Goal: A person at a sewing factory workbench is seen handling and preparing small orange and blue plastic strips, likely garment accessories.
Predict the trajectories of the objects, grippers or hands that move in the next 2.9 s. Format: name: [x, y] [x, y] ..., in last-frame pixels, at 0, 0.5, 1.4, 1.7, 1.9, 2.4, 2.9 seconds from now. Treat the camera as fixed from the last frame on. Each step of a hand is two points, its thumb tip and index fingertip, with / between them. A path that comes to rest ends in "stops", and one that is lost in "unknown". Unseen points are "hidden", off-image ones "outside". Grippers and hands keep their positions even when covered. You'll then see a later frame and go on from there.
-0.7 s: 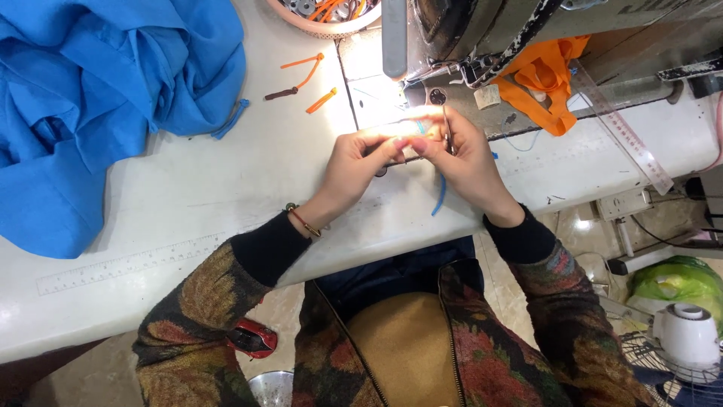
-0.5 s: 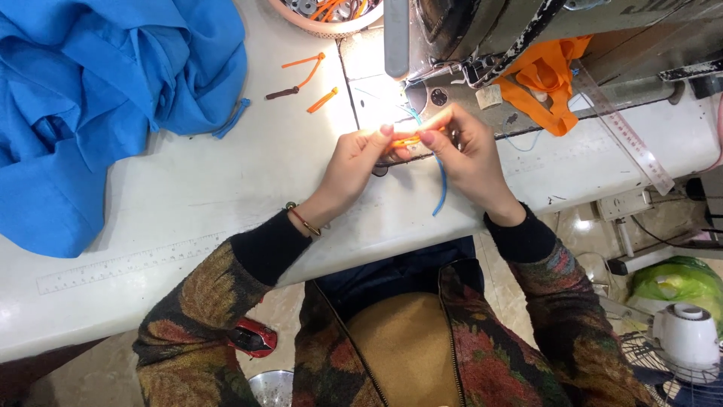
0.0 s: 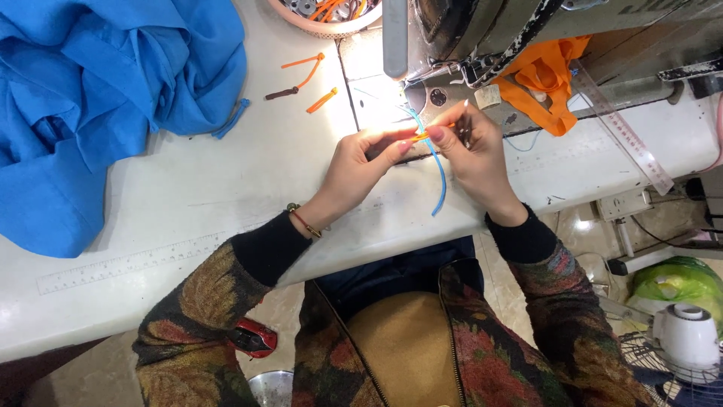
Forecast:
left hand: [412, 144]/[419, 132] [400, 140]/[409, 136] [409, 144]/[417, 139] [402, 140]/[411, 136] [404, 141]/[412, 137] [407, 143]/[416, 138] [405, 142]/[413, 148]
right hand: [426, 126]/[429, 128] [430, 143]/[418, 156] [422, 133]/[431, 170] [418, 143]/[421, 165] [414, 140]/[418, 165] [417, 135]/[419, 168] [417, 138]/[419, 143]

